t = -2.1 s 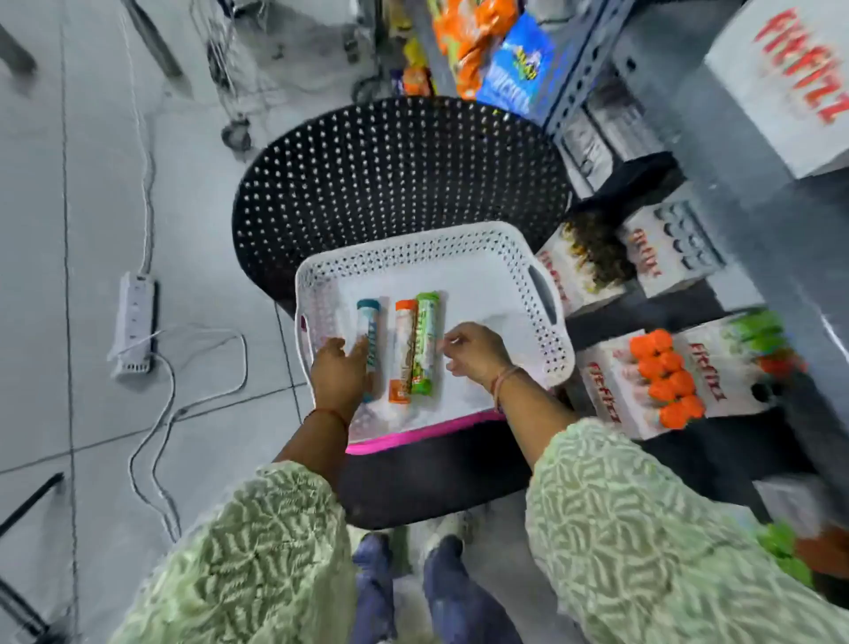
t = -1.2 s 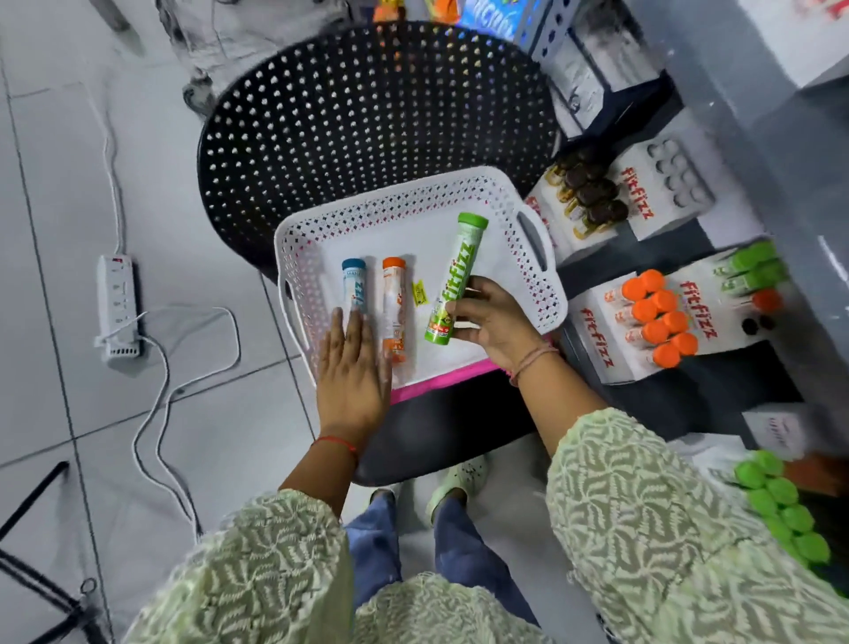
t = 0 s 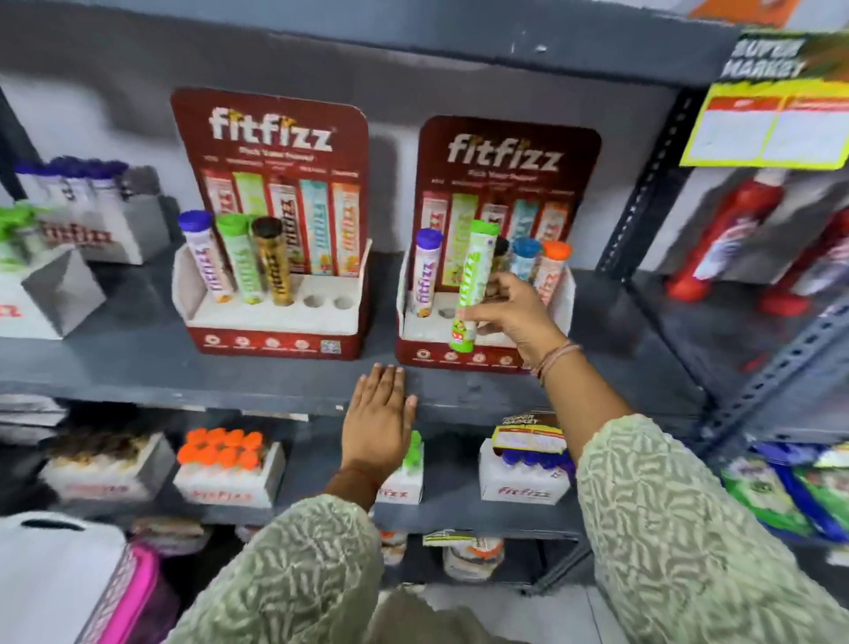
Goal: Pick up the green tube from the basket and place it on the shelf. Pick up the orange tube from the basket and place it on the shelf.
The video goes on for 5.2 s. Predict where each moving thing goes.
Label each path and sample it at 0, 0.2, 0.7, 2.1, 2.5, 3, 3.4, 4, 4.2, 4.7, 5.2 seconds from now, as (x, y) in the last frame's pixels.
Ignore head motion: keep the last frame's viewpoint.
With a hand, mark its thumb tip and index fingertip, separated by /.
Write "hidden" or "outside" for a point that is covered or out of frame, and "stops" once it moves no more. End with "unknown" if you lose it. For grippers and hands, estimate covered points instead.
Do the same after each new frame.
green fitfizz tube: (474, 285) (491, 277) (471, 253) (457, 274) (458, 257) stops
orange fitfizz tube: outside outside outside outside outside outside outside outside outside (210, 318) (331, 228)
left hand: (413, 397)/(395, 385) (418, 394)/(400, 385) (419, 384)/(399, 385) (420, 397)/(408, 361) (331, 391)/(319, 390) outside outside outside outside (195, 396)/(204, 407) (311, 371)/(312, 380)
right hand: (457, 316)/(466, 288) (469, 303)/(481, 264) (455, 239)/(461, 214) (446, 258)/(456, 235) (339, 281)/(349, 257) outside outside outside outside (193, 339)/(185, 321) (324, 248)/(320, 214)

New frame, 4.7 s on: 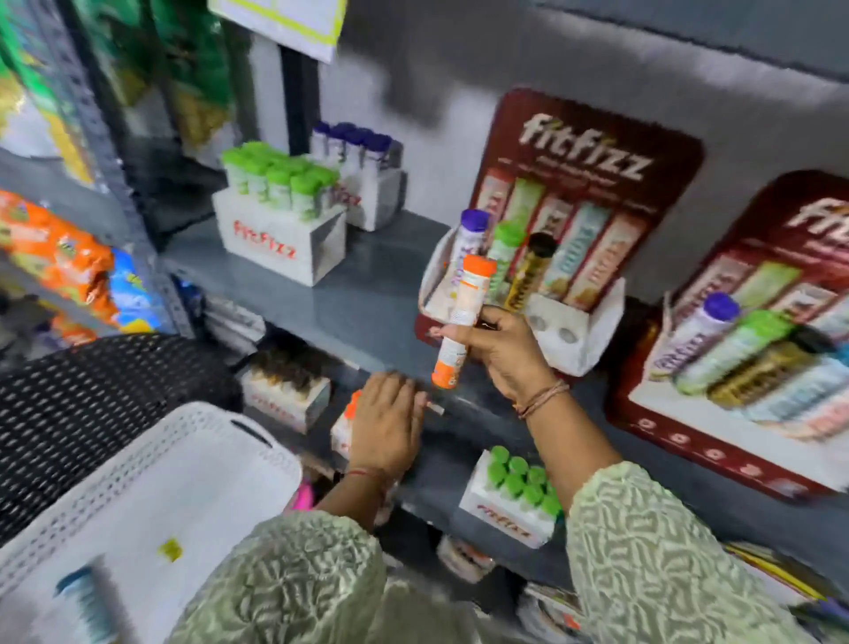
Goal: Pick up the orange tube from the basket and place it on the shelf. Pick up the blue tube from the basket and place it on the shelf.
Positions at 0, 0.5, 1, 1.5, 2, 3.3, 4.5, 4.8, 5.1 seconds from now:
orange fitfizz tube: (463, 321) (620, 268) (618, 273) (609, 291) (606, 295) hidden (591, 306) stops
blue fitfizz tube: (92, 609) (92, 609) (92, 609) (92, 609) (92, 609) (92, 609) (406, 285) (564, 251) (594, 252)
left hand: (419, 385)/(411, 392) (528, 401)/(509, 402) (524, 407)/(504, 403) (526, 415)/(516, 381) (527, 416)/(518, 378) outside (374, 385)/(368, 368) (467, 383)/(457, 371) (468, 381)/(453, 371)
right hand: (442, 336)/(442, 318) (603, 287)/(615, 251) (601, 260)/(632, 226) (600, 261)/(616, 229) (593, 265)/(611, 235) (118, 567)/(128, 537) (389, 303)/(400, 288) (534, 260)/(557, 239) (562, 237)/(583, 218)

